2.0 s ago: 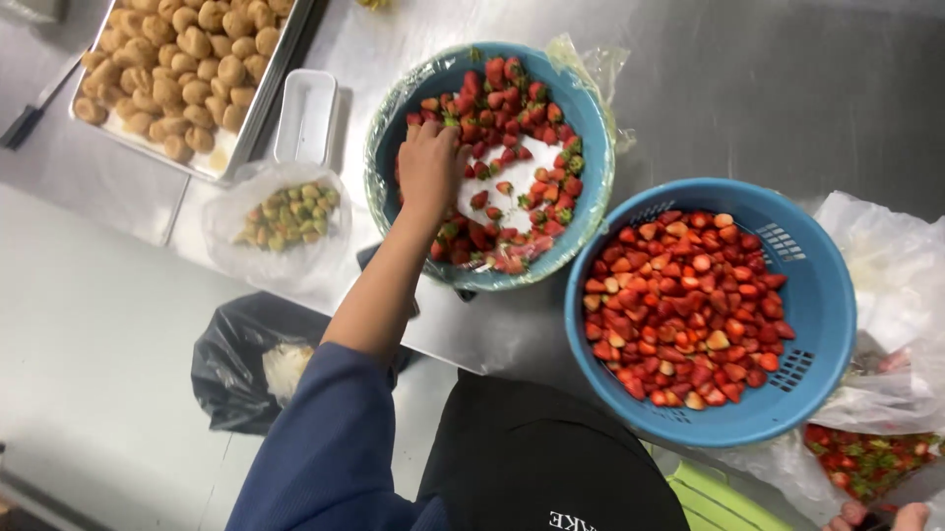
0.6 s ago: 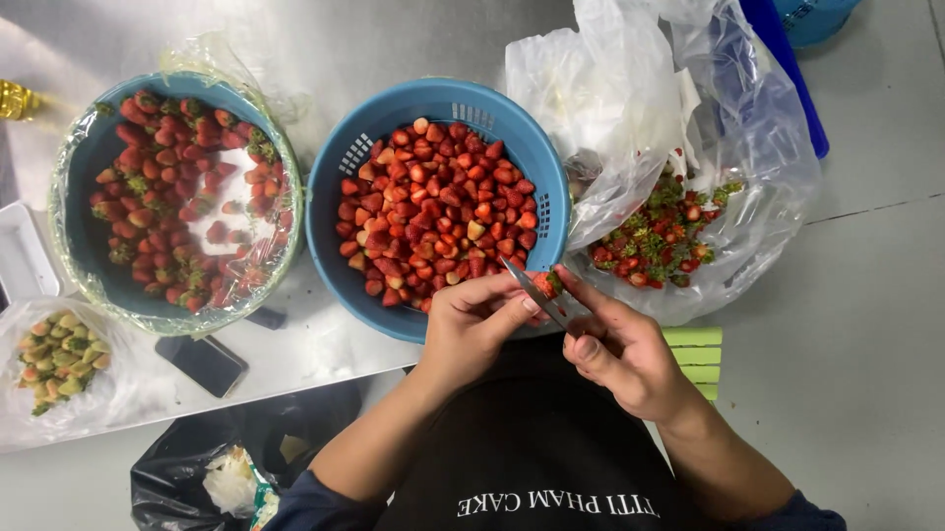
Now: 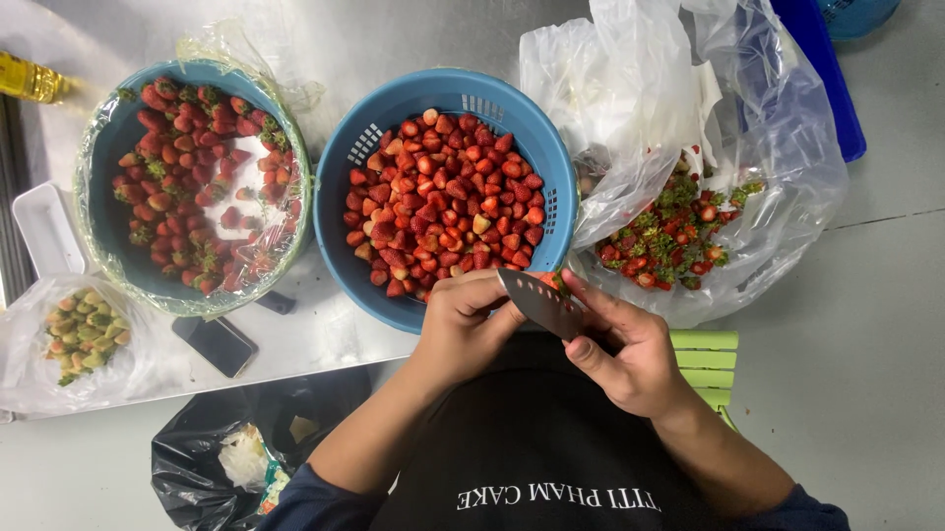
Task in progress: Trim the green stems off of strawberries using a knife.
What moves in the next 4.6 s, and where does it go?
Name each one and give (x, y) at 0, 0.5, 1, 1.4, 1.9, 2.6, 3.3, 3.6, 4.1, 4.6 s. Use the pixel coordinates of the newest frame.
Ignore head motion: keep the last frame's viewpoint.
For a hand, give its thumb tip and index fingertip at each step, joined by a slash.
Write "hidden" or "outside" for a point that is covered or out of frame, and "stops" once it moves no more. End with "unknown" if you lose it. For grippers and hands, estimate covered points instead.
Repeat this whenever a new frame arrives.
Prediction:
kitchen knife with black handle: (552, 310) (576, 300) (695, 250) (709, 222) (665, 221) (459, 281) (502, 326) (491, 339) (505, 315) (523, 324)
red strawberry: hidden hidden hidden hidden hidden (405, 249) (488, 294) (491, 300) (506, 303) (512, 296)
left hand: (532, 298)/(541, 280) (548, 306)/(562, 284) (533, 280)/(536, 244) (485, 261)/(468, 216) (232, 163)/(212, 146) (401, 270)/(393, 251) (479, 318)/(469, 295) (485, 323)/(477, 303) (495, 326)/(490, 307) (495, 310)/(498, 285)
right hand: (570, 348)/(569, 275) (594, 345)/(583, 275) (711, 246)/(686, 241) (735, 213)/(693, 258) (686, 210)/(655, 214) (483, 321)/(463, 249) (534, 368)/(512, 284) (513, 375)/(511, 284) (541, 361)/(514, 288) (558, 366)/(524, 284)

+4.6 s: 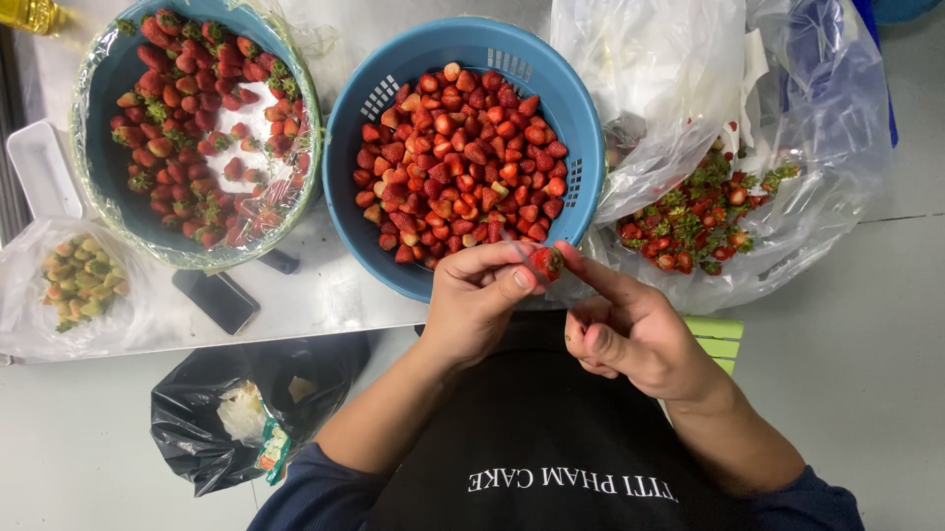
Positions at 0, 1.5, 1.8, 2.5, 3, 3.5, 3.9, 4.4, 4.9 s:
kitchen knife with black handle: (558, 292) (673, 227) (656, 229) (607, 257) (584, 285) (594, 291) (607, 298) (717, 261) (695, 293)
large red strawberry: hidden hidden hidden (328, 161) (560, 246) (584, 262) (603, 275) (625, 313) (619, 259)
left hand: (524, 277)/(529, 252) (213, 115)/(205, 102) (207, 112)/(204, 107) (320, 188)/(316, 144) (548, 265)/(549, 232) (569, 284)/(571, 249) (589, 293)/(591, 268) (607, 319)/(626, 291) (615, 281)/(607, 248)
right hand: (593, 338)/(561, 251) (674, 256)/(663, 233) (654, 257)/(648, 233) (613, 269)/(597, 238) (603, 327)/(597, 236) (621, 346)/(610, 256) (625, 349)/(627, 265) (719, 284)/(708, 236) (706, 302)/(687, 248)

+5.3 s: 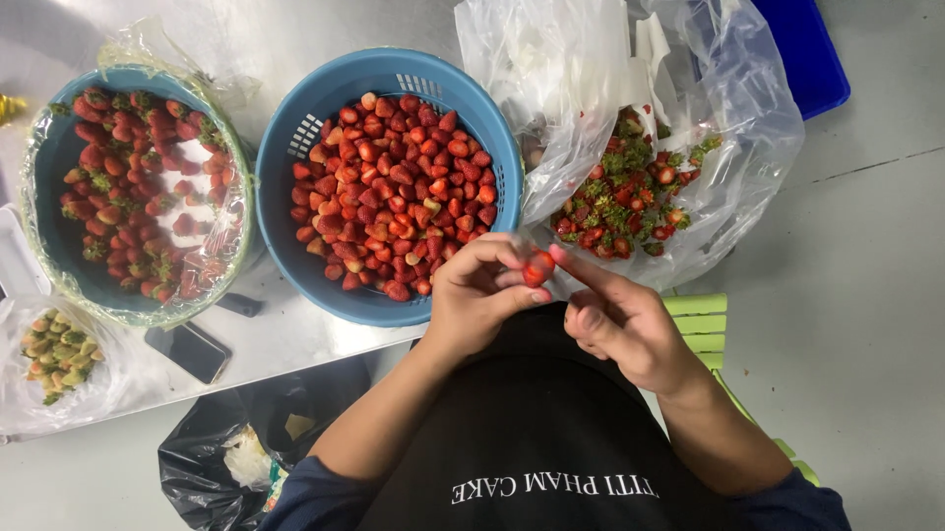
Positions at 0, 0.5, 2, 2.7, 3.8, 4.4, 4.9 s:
kitchen knife with black handle: (561, 283) (560, 274) (541, 272) (520, 267) (487, 288) (490, 277) (603, 212)
large red strawberry: (537, 268) (532, 242) (484, 264) (486, 251) (504, 254) stops
left hand: (538, 294)/(523, 262) (516, 260)/(526, 228) (468, 279)/(478, 245) (477, 263)/(482, 228) (491, 274)/(498, 237) (496, 280)/(504, 249) (492, 268)/(497, 222)
right hand: (584, 315)/(559, 254) (576, 315)/(570, 245) (548, 287)/(528, 240) (536, 306)/(534, 237) (505, 321)/(513, 241) (508, 312)/(512, 251) (598, 227)/(610, 186)

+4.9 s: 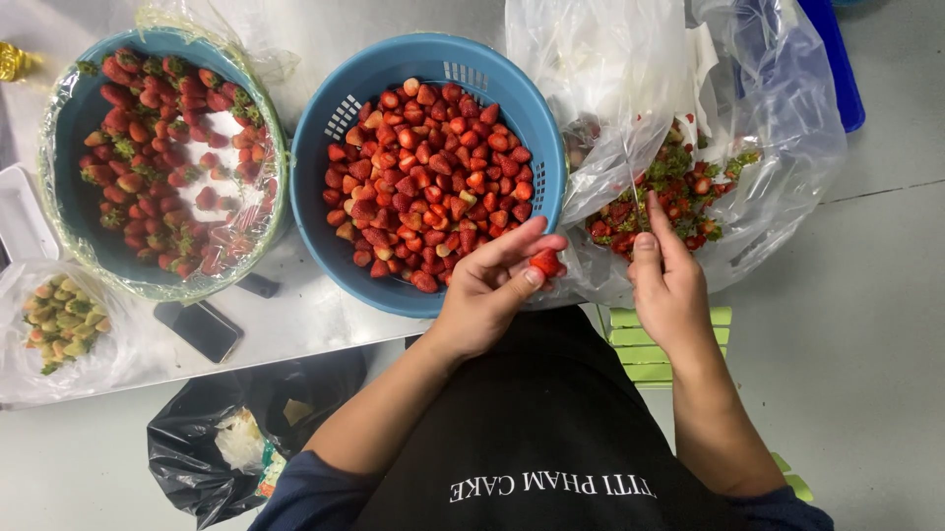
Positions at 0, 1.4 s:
large red strawberry: (543, 264) (517, 258)
left hand: (535, 272)/(543, 226) (510, 265)/(536, 220)

